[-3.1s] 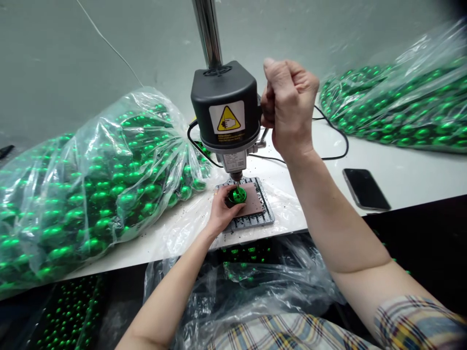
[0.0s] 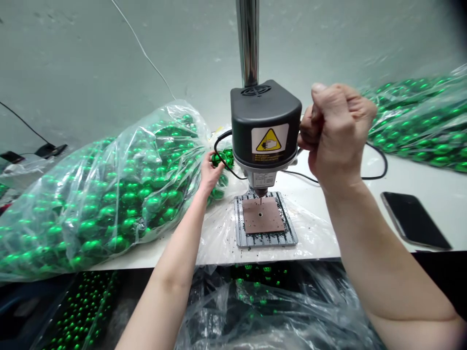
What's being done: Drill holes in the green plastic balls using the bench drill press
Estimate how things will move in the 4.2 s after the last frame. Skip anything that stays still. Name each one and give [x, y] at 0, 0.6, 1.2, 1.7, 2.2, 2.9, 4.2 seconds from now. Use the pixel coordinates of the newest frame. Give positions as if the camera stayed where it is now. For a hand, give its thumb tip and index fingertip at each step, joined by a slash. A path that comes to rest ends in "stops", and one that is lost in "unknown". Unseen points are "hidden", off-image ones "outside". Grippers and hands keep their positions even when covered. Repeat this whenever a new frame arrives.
shiny green plastic ball: [216, 158] [242, 208] [262, 209] [263, 208] [263, 208] [262, 208] hidden
drill press feed lever: [303, 143] [305, 150] [309, 151] [309, 152] [306, 169] [307, 168] [302, 145]
left hand: [222, 162]/[213, 153] [242, 208]/[234, 198] [267, 218]/[258, 201] [269, 216]/[258, 201] [269, 216]/[258, 201] [270, 215]/[258, 201] [207, 159]/[206, 156]
right hand: [314, 80]/[324, 124] [327, 65]/[326, 120] [341, 55]/[330, 118] [339, 68]/[337, 123] [331, 160]/[336, 192] [334, 144]/[328, 183] [314, 88]/[321, 126]

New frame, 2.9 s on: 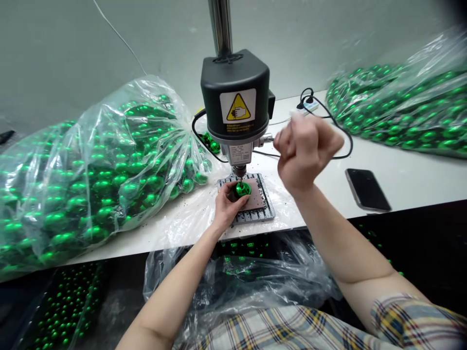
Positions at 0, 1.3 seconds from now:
drill press feed lever: [274, 140] [270, 118]
left hand: [249, 195]/[239, 183] [185, 143]/[185, 140]
right hand: [294, 113]/[292, 154] [279, 58]/[286, 98]

